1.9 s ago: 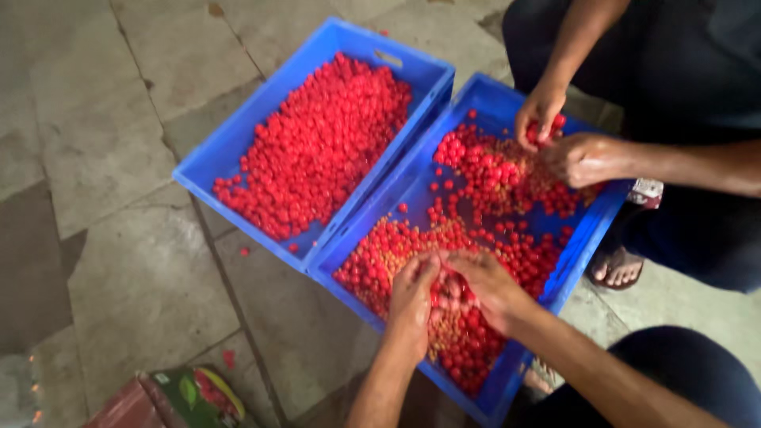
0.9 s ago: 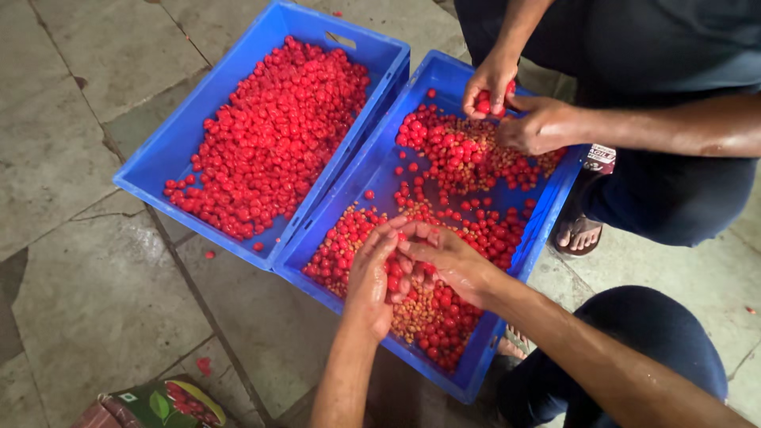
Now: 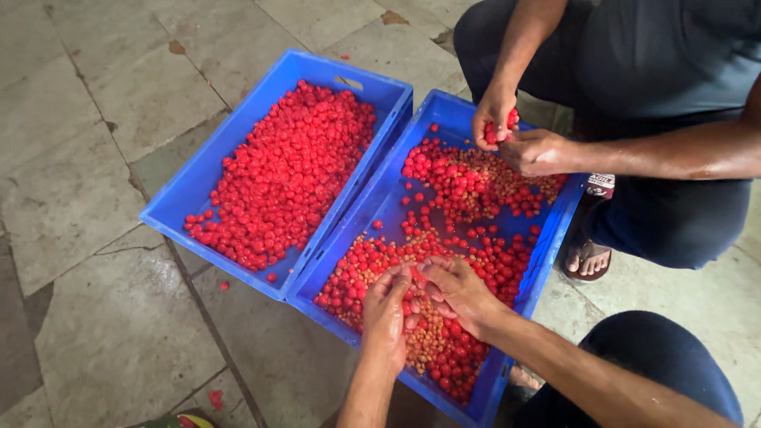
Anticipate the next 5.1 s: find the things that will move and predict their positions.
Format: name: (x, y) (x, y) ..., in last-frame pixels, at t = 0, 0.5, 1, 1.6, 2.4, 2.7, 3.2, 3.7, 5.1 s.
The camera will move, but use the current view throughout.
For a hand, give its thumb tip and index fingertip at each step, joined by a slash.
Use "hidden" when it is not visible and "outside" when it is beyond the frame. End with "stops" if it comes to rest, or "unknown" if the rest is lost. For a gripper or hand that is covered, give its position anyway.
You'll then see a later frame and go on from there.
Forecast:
handful of red cherries: (416, 295) (413, 302) (404, 301) (412, 298) (400, 296) (411, 293) (416, 292) (427, 290) (447, 287)
left hand: (404, 272)/(413, 268) (404, 278)/(411, 272) (387, 267)/(398, 257) (399, 282)/(401, 279) (391, 274)/(396, 267) (395, 277)/(402, 271) (397, 260)/(408, 249) (417, 269)/(418, 258) (419, 270)/(425, 264)
right hand: (420, 265)/(423, 281) (415, 270)/(418, 291) (406, 271)/(404, 282) (411, 266)/(412, 296) (405, 267)/(406, 288) (408, 268)/(408, 290) (419, 267)/(412, 271) (435, 265)/(422, 269) (438, 257)/(437, 280)

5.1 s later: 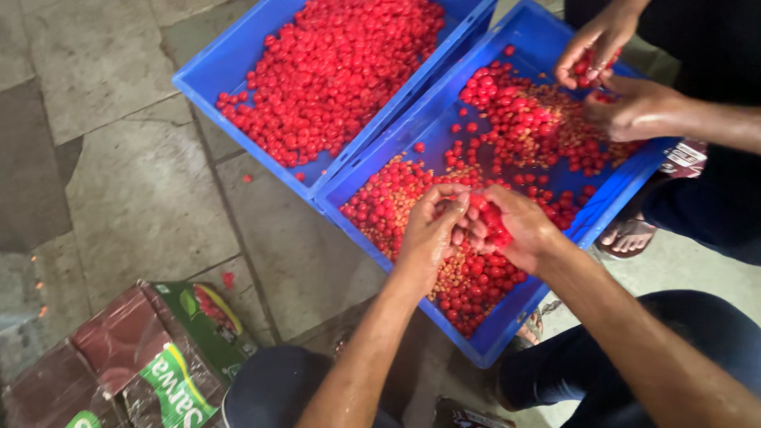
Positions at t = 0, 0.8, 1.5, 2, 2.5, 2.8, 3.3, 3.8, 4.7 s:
handful of red cherries: (485, 222) (450, 240) (455, 226) (431, 234) (434, 231) (439, 236) (430, 215) (436, 223) (473, 220)
left hand: (462, 198)/(468, 194) (430, 210)/(447, 172) (424, 200)/(429, 195) (419, 202)/(434, 188) (426, 207)/(433, 206) (430, 200)/(436, 214) (420, 215)/(424, 177) (423, 196)/(430, 189) (463, 205)/(458, 174)
right hand: (483, 190)/(476, 213) (449, 206)/(446, 221) (462, 201)/(448, 209) (438, 208)/(431, 215) (440, 200)/(434, 225) (445, 198)/(434, 224) (446, 193)/(441, 219) (447, 190)/(441, 219) (465, 190)/(456, 211)

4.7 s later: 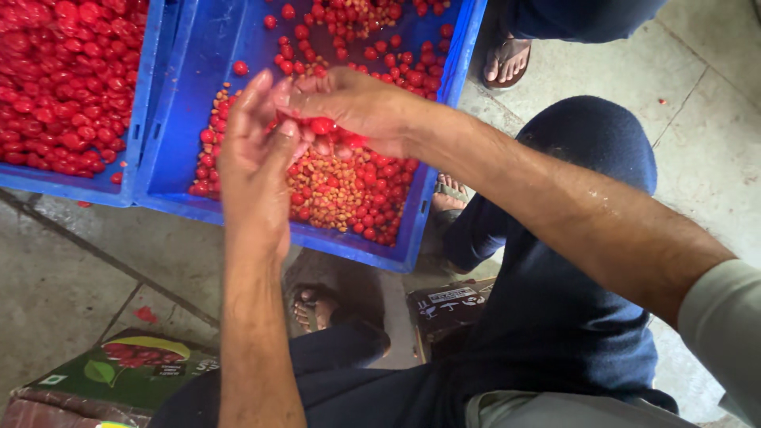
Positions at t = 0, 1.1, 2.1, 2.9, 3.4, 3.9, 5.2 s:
handful of red cherries: (315, 128) (348, 111) hidden hidden hidden hidden hidden
handful of red cherries: hidden hidden hidden (304, 118) (251, 106) (274, 123) (290, 164)
left hand: (290, 118)/(269, 82) (305, 97)/(310, 96) (268, 85)/(271, 76) (256, 106)/(286, 85) (231, 114)/(219, 102) (249, 81)/(254, 67) (271, 131)/(281, 108)
right hand: (280, 99)/(293, 128) (323, 78)/(319, 98) (395, 121)/(400, 104) (285, 87)/(288, 89) (233, 104)/(223, 76) (268, 69)/(287, 106) (282, 110)/(284, 129)

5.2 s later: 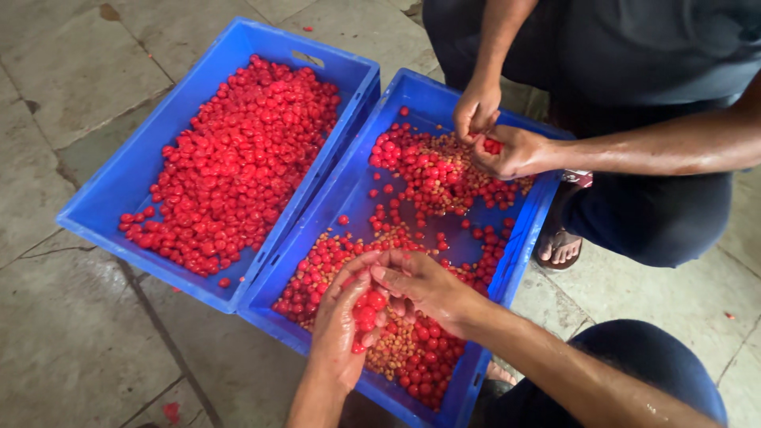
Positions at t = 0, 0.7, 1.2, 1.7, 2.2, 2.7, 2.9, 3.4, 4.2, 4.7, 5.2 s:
handful of red cherries: (369, 309) (376, 298) (370, 303) (368, 311) (369, 310) (368, 281) (354, 308) (361, 322) (358, 307) (372, 308) (372, 292)
left hand: (361, 279)/(373, 262) (361, 270)/(370, 260) (352, 275)/(370, 259) (359, 277)/(364, 274) (359, 289)/(363, 282) (345, 249)/(356, 240) (339, 274)/(348, 265) (355, 285)/(362, 281) (337, 272)/(361, 267) (361, 284)/(367, 275) (355, 272)/(370, 255)
right hand: (376, 267)/(371, 280) (399, 251)/(387, 270) (382, 263)/(383, 277) (377, 263)/(374, 278) (384, 263)/(390, 291) (390, 264)/(385, 276) (372, 280)/(367, 291) (368, 274)/(371, 297) (357, 282)/(355, 287) (373, 270)/(372, 290) (399, 247)/(391, 260)

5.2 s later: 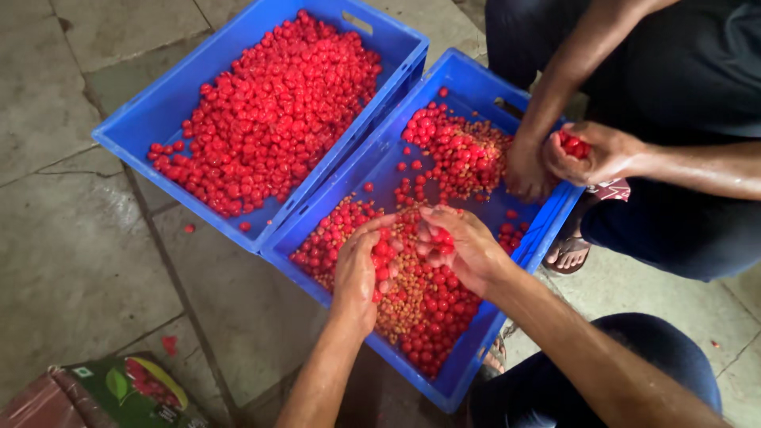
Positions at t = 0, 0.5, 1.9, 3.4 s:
handful of red cherries: (390, 252) (391, 261) (374, 271) (363, 269)
left hand: (377, 231)/(392, 218) (394, 234)/(399, 231) (363, 232)/(392, 225) (341, 245)/(359, 233)
right hand: (425, 212)/(413, 225) (412, 220)/(411, 250) (401, 231)/(394, 241) (391, 236)/(388, 247)

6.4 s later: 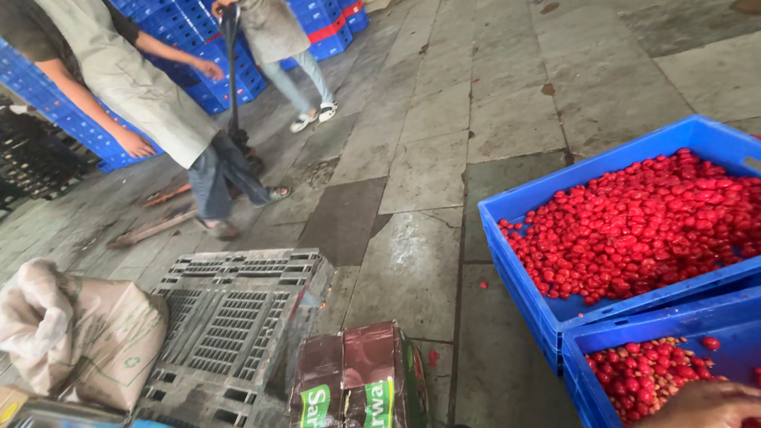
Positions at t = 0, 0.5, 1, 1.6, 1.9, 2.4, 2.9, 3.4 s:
handful of red cherries: hidden (754, 419) (746, 423) outside outside outside outside outside
left hand: outside outside outside outside outside outside (732, 399)/(753, 410) outside

